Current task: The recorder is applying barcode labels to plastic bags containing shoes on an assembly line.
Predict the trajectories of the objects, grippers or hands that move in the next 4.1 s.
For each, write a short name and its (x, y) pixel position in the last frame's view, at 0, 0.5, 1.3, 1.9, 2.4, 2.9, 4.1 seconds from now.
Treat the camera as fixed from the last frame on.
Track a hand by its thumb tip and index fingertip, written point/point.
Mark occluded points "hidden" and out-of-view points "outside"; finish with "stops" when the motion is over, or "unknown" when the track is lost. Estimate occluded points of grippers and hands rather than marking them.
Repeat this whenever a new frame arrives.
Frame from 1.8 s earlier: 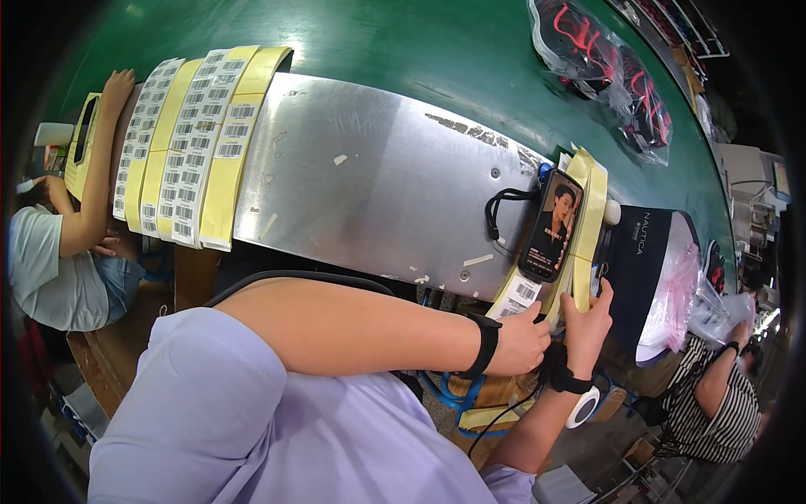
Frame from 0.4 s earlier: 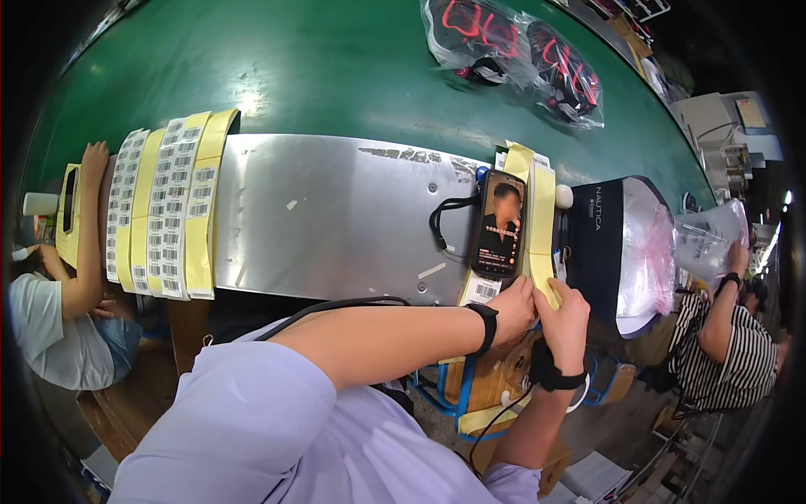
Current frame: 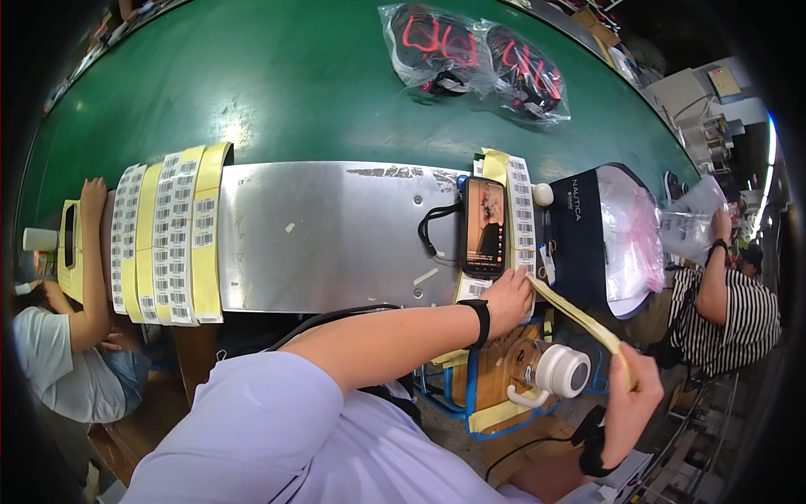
yellow label backing strip: (582, 320) (329, 203) (170, 221) (162, 192) (161, 237) (203, 179) (211, 193)
barcode label strip: hidden hidden hidden hidden (205, 266) (159, 221) (159, 221)
small white barcode label: hidden hidden hidden hidden hidden (240, 249) (191, 231)
left hand: (518, 312)/(530, 288) (278, 148)/(330, 158) (151, 221)/(153, 233) (137, 218)/(136, 197) (138, 239)/(146, 240) (228, 250)/(224, 250) (199, 250)/(208, 213)
right hand: (616, 363)/(625, 348) (358, 277)/(354, 213) (203, 245)/(214, 210) (226, 216)/(228, 210) (218, 234)/(223, 230) (239, 211)/(243, 199) (209, 244)/(207, 233)

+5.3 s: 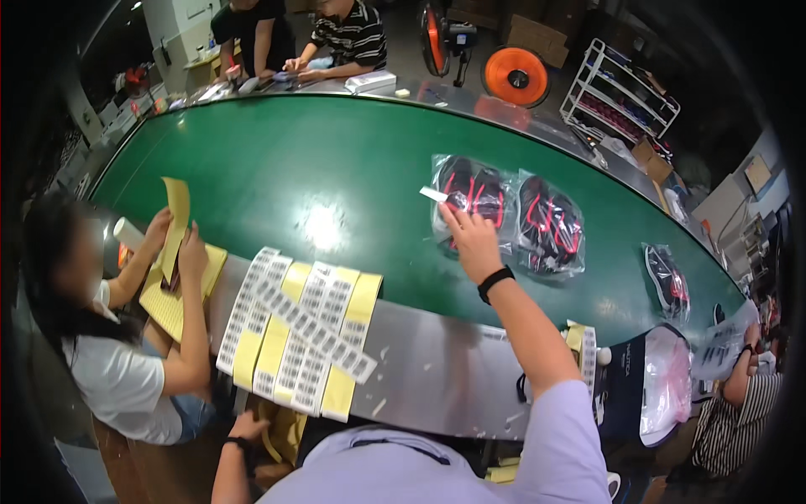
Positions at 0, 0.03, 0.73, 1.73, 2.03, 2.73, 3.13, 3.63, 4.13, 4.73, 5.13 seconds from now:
barcode label strip: (315, 333) (315, 333) (315, 333) (315, 333) (315, 333) (315, 333) (315, 333) (315, 333) (315, 333) (318, 339) (412, 335)
bagged pair of black and red shoes: (470, 202) (474, 204) (438, 219) (422, 223) (416, 221) (405, 218) (399, 216) (392, 206) (362, 193) stops
small white barcode label: (433, 194) (440, 190) (501, 178) (461, 196) (462, 189) (456, 188) (450, 189) (441, 166) (411, 160) stops
left hand: (263, 422)/(254, 423) (267, 428)/(259, 428) (453, 237)/(447, 202) (462, 268)/(459, 243) (457, 266)/(452, 241) (443, 261)/(440, 239) (437, 258)/(434, 237) (411, 239)/(421, 218) (309, 266)/(307, 249) (291, 356)/(301, 375) (398, 334)/(404, 329)
right hand: (459, 233)/(448, 201) (457, 226)/(444, 193) (490, 198)/(506, 181) (467, 193)/(468, 193) (468, 185)/(471, 186) (459, 185)/(464, 185) (455, 182)/(461, 178) (460, 171)/(461, 176) (360, 362)/(373, 354) (348, 359)/(353, 363) (425, 378)/(425, 380)

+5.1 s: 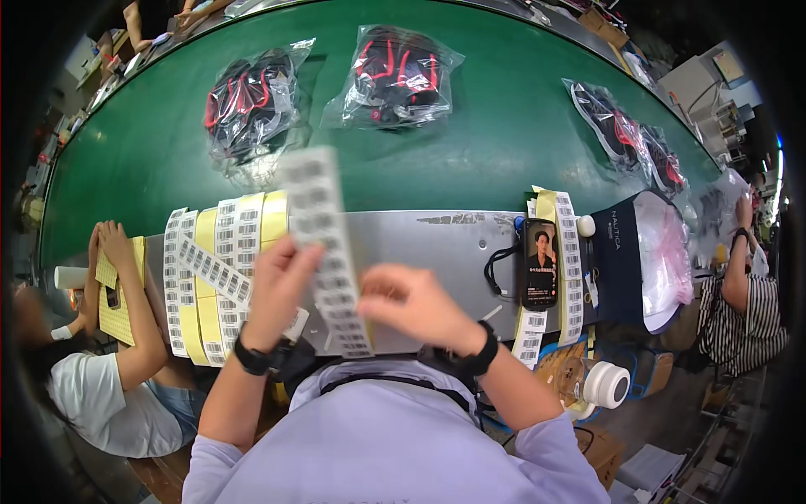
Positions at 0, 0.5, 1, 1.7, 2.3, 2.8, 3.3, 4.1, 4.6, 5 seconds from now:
barcode label strip: (324, 252) (371, 281) (360, 286) (364, 293) stops
bagged pair of black and red shoes: (398, 78) (398, 78) (398, 78) (398, 78) (364, 66) (354, 80) (333, 81) (333, 81) (316, 86) (276, 90)
bagged pair of black and red shoes: (607, 127) (607, 127) (607, 127) (607, 127) (607, 127) (607, 127) (607, 127) (607, 127) (607, 127) (562, 96)
small white barcode label: hidden hidden (348, 191) (356, 217) (321, 57) (279, 72) (436, 65) (408, 68) (398, 41) (352, 37)
left hand: (315, 252)/(325, 242) (363, 245)/(363, 206) (352, 246)/(356, 233) (347, 256)/(345, 226) (346, 249)/(345, 228) (352, 259)/(349, 234) (347, 272)/(346, 247) (346, 276)/(345, 250) (346, 271)/(346, 244) (340, 273)/(340, 247)
right hand: (363, 300)/(367, 300) (384, 255)/(391, 268) (378, 233)/(380, 230) (367, 249)/(372, 247) (356, 96)/(326, 74) (336, 143)/(302, 107) (448, 81)/(449, 85) (413, 84)/(420, 77) (338, 99)/(356, 99) (541, 110)/(549, 105)

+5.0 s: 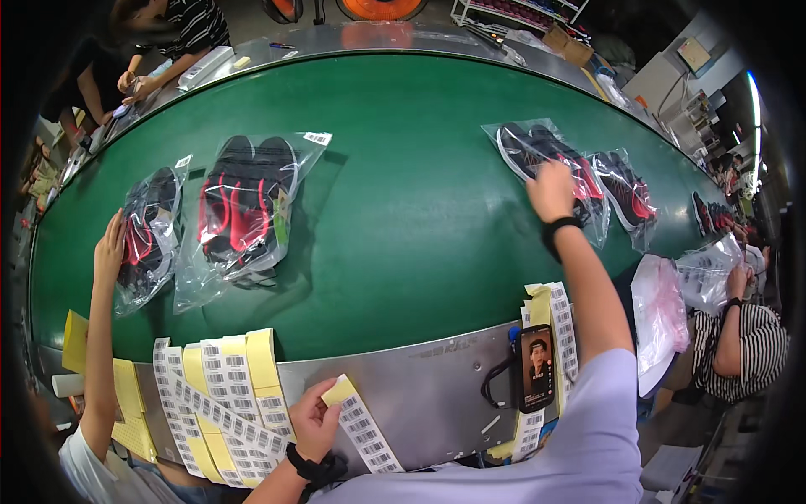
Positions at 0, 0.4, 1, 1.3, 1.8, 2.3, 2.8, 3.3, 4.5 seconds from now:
barcode label strip: (363, 428) (370, 424) (365, 445) (370, 462) (368, 460) (368, 458) (369, 456) (369, 446) (374, 462)
bagged pair of black and red shoes: (552, 170) (509, 182) (427, 373) stops
small white barcode label: hidden hidden (343, 413) (353, 435) (351, 433) (354, 430) (356, 423) (358, 411) (371, 425)
left hand: (336, 406)/(332, 381) (345, 393)/(343, 374) (344, 421)/(343, 403) (355, 438)/(353, 420) (356, 433)/(355, 418) (358, 432)/(357, 417) (361, 424)/(360, 408) (360, 417)/(359, 399) (377, 429)/(378, 409)
right hand: (527, 183)/(535, 174) (486, 195)/(491, 195) (370, 427)/(374, 426) (381, 433)/(382, 426) (382, 432)/(383, 431) (381, 430)/(382, 429) (380, 426)/(383, 421) (380, 416)/(380, 412) (382, 430)/(382, 430)

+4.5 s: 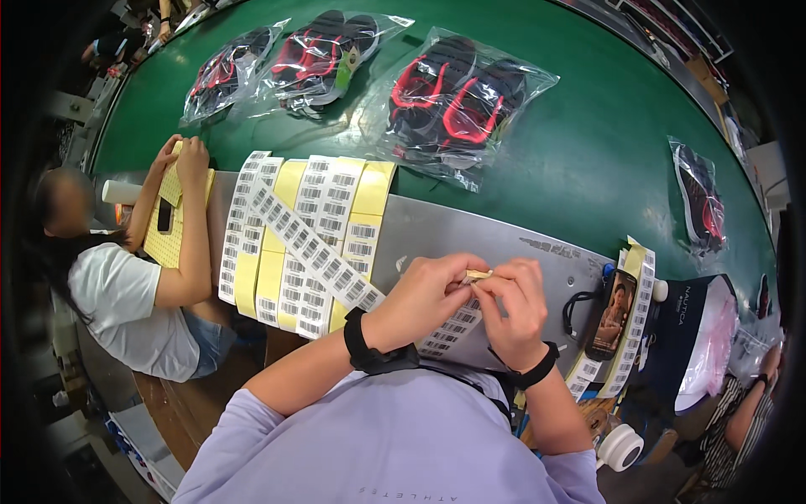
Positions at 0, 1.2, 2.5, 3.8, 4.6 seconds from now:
barcode label strip: (453, 324) (459, 318) (458, 310) (443, 299) (440, 295)
bagged pair of black and red shoes: (453, 107) (453, 107) (453, 107) (453, 107) (361, 73)
small white barcode label: (471, 280) (473, 283) (461, 268) (461, 38) (445, 36)
left hand: (472, 289)/(482, 269) (474, 289)/(483, 261) (467, 288)/(472, 250) (452, 279)/(451, 248) (438, 275)/(437, 247)
right hand: (481, 289)/(486, 284) (489, 288)/(496, 280) (480, 272)/(488, 265) (478, 57)/(482, 60) (436, 49)/(437, 44)

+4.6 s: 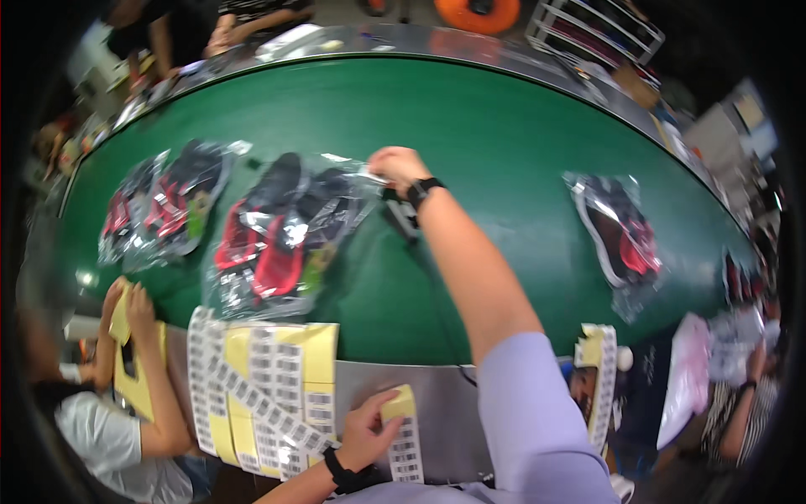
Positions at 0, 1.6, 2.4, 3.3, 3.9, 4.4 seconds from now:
barcode label strip: (404, 437) (410, 474) (409, 438) stops
bagged pair of black and red shoes: (287, 236) (235, 244) stops
small white barcode label: (371, 173) (314, 182) stops
small white barcode label: hidden (413, 466) (554, 281) (548, 192) (531, 182) (514, 195)
left hand: (399, 420)/(393, 394) (400, 448)/(403, 437) (396, 404)/(392, 382) (403, 408)/(401, 388) stops
right hand: (365, 171)/(365, 165) (424, 450)/(429, 446) (555, 305)/(561, 297) (556, 195)/(559, 194) (537, 183)/(540, 184) (518, 196)/(524, 196)

